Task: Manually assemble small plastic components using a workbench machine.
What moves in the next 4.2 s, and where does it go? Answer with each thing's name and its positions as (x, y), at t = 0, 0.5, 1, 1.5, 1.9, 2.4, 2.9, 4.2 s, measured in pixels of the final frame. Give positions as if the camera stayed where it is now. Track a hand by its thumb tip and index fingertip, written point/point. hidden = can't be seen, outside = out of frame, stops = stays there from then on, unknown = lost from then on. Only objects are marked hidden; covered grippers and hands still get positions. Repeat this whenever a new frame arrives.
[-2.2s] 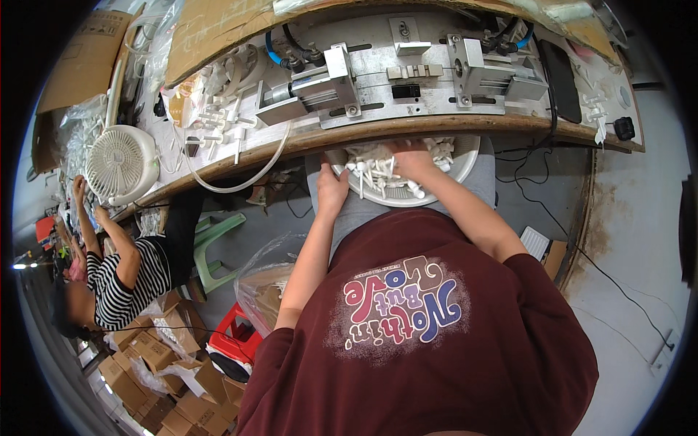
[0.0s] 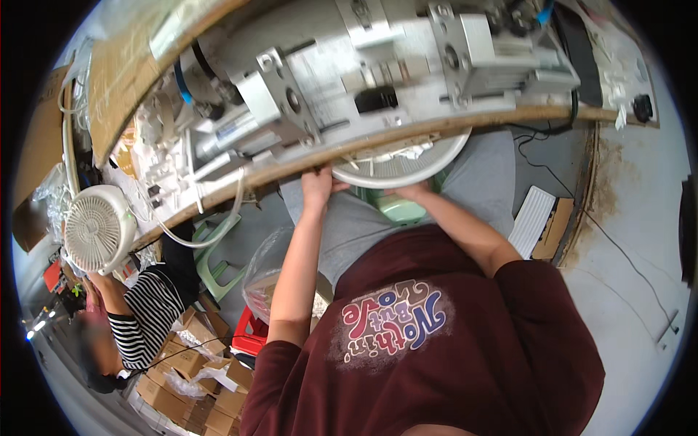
round white basket of plastic parts: (399, 159) (389, 143) (385, 139) (380, 160) (384, 178) (381, 235) stops
left hand: (329, 159)/(324, 153) (331, 142)/(324, 138) (333, 147)/(325, 151) (339, 169)/(338, 168) (349, 194)/(343, 207) (378, 215)/(368, 205) (405, 227)/(404, 214) (378, 225)/(372, 214)
right hand: (382, 190)/(386, 164) (386, 133)/(382, 129) (369, 146)/(374, 135) (400, 221)/(392, 206) (407, 204)/(406, 202) (389, 163)/(387, 150) unknown

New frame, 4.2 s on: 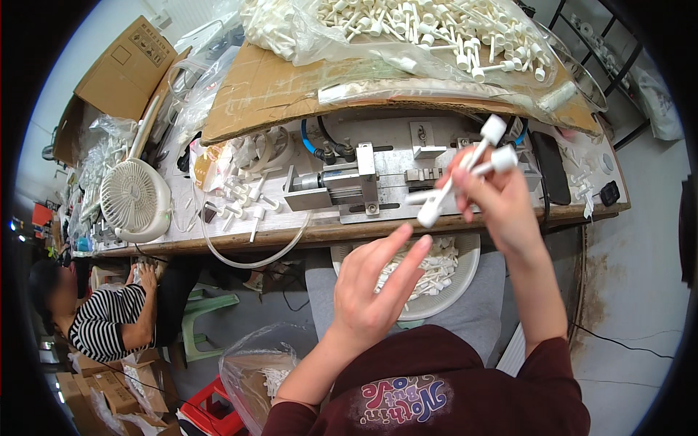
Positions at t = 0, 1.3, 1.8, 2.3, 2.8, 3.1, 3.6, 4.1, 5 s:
bunch of white plastic stems with caps: (467, 172) (498, 227) (495, 227) (489, 236) (495, 243) (498, 242) (477, 240) hidden hidden
white plastic stem with cap: hidden (419, 171) (421, 187) hidden hidden hidden hidden hidden hidden
white plastic stem with cap: hidden hidden hidden (442, 201) (419, 174) (419, 173) (420, 197) hidden hidden
white plastic stem with cap: hidden hidden hidden hidden hidden hidden (468, 265) (418, 172) (428, 224)
white plastic stem with cap: hidden hidden hidden hidden hidden hidden hidden (497, 246) (447, 194)
left hand: (413, 271)/(420, 242) (426, 217)/(424, 200) (451, 243)/(451, 217) (438, 239)/(442, 219) (419, 214)/(420, 204) (420, 214)/(421, 203) (461, 289)/(471, 254) (419, 217)/(424, 199) (430, 259)/(431, 240)
right hand: (458, 168)/(452, 164) (483, 221)/(475, 206) (484, 216)/(475, 203) (468, 221)/(458, 209) (470, 228)/(463, 213) (473, 231)/(470, 214) (459, 237)/(465, 216) (462, 266)/(494, 203) (442, 221)/(452, 203)

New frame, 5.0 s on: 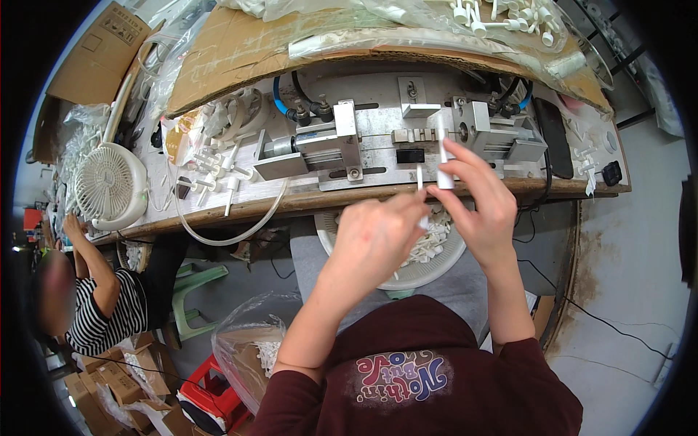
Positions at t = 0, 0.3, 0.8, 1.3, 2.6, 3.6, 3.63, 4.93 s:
white plastic stem with cap: (443, 159) (410, 135) (410, 130) hidden hidden hidden hidden hidden
bunch of white plastic stems with caps: hidden hidden hidden hidden outside (465, 163) (468, 167) (511, 190)
white plastic stem with cap: hidden hidden hidden hidden hidden (430, 210) (433, 219) (410, 133)
left hand: (421, 231)/(423, 211) (427, 282)/(426, 255) (439, 298)/(437, 272) (420, 313)/(410, 299) (421, 314)/(408, 302) (415, 248)/(415, 197) (418, 252)/(422, 210) (418, 190)/(418, 168)
right hand: (436, 189)/(448, 170) (417, 188)/(415, 169) (411, 182)/(415, 155) (479, 15)/outside (427, 13)/(434, 7) (455, 155)/(444, 156) (458, 161)/(446, 162) (506, 188)/(502, 177)

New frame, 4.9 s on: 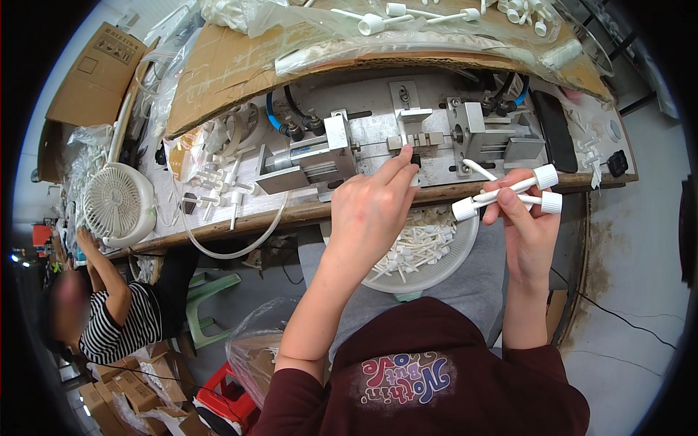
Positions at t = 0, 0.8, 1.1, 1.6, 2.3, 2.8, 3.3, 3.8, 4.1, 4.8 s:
bunch of white plastic stems with caps: (508, 192) (526, 190) (519, 208) (481, 220) (496, 211) (497, 212) (498, 220) hidden hidden hidden
white plastic stem with cap: hidden (405, 147) (405, 140) (408, 167) hidden hidden hidden hidden hidden hidden
white plastic stem with cap: hidden hidden hidden (460, 226) (406, 137) (405, 146) hidden hidden hidden hidden
white plastic stem with cap: hidden hidden hidden hidden hidden hidden (475, 251) (434, 269) (431, 278) (401, 173)
white plastic stem with cap: hidden hidden hidden hidden hidden hidden hidden (530, 224) (533, 224) (467, 222)
left hand: (416, 196)/(415, 174) (412, 194)/(413, 175) (412, 189)/(414, 168) (456, 262)/(460, 228) (410, 191)/(413, 171) (433, 212)/(429, 176) (463, 293)/(461, 274) (433, 302)/(434, 284) (421, 311)/(426, 298) (406, 215)/(405, 190)
right hand: (502, 191)/(499, 179) (511, 186)/(507, 169) (492, 202)/(502, 190) (458, 225)/(464, 204) (479, 210)/(487, 204) (480, 213)/(487, 208) (480, 230)/(483, 221) (510, 234)/(519, 204) (512, 238)/(531, 208) (445, 255)/(457, 239)

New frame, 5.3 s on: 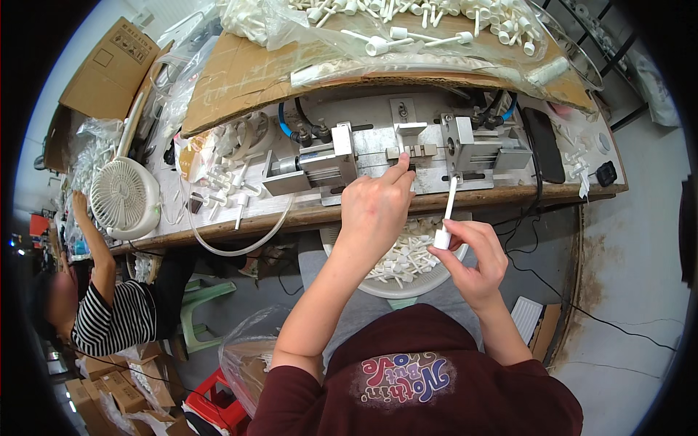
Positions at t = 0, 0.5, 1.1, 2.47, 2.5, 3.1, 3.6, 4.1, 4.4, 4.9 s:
white plastic stem with cap: (447, 214) (442, 177) (400, 152) hidden hidden hidden hidden hidden hidden hidden
bunch of white plastic stems with caps: hidden hidden hidden (441, 140) (438, 141) (377, 173) (359, 195) (363, 203) stops
white plastic stem with cap: hidden hidden hidden hidden hidden (428, 164) (406, 164) (400, 151) stops
left hand: (408, 196)/(408, 177) (404, 196)/(407, 178) (410, 114)/(410, 94) (429, 134)/(434, 126) (423, 140)/(429, 131) (351, 179)/(369, 162) (333, 196)/(354, 176) (340, 206)/(355, 187) (342, 203)/(359, 180) (338, 207)/(358, 181)
right hand: (434, 246)/(444, 225) (437, 215)/(445, 191) (413, 193)/(413, 186) (416, 206)/(437, 185) (416, 206)/(438, 185) (430, 198)/(427, 178) (413, 206)/(405, 187) (408, 194)/(406, 179) stops

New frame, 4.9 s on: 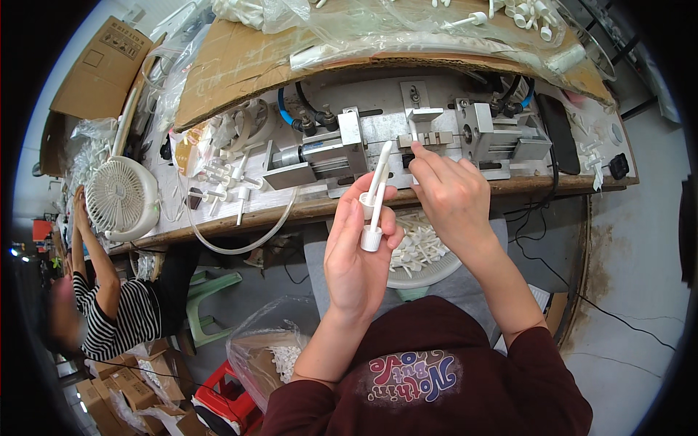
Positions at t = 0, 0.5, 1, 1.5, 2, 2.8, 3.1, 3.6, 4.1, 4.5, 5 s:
white plastic stem with cap: hidden hidden (413, 195) (414, 133) (416, 139) hidden hidden hidden hidden hidden hidden
white plastic stem with cap: hidden hidden (398, 177) (388, 189) (391, 183) (415, 136) (416, 137) hidden hidden hidden hidden
white plastic stem with cap: (466, 21) (466, 21) (466, 21) (466, 21) (466, 21) (466, 29) (478, 34) (414, 144) (398, 189) (415, 197) (431, 196)
left hand: (349, 201)/(370, 172) (352, 202)/(357, 170) (387, 209)/(383, 174) (404, 232)/(388, 197) (400, 225)/(395, 193) (424, 184)/(425, 165) (425, 185)/(425, 163) (421, 187)/(421, 162) (398, 230)/(408, 206) (408, 239)/(419, 220) (421, 236)/(434, 216)
right hand: (423, 181)/(421, 171) (414, 190)/(418, 176) (417, 235)/(419, 210) (433, 188)/(431, 177) (428, 179)/(430, 165) (481, 34)/(474, 25) (489, 52)/(489, 40) (446, 148)/(440, 135) outside outside outside

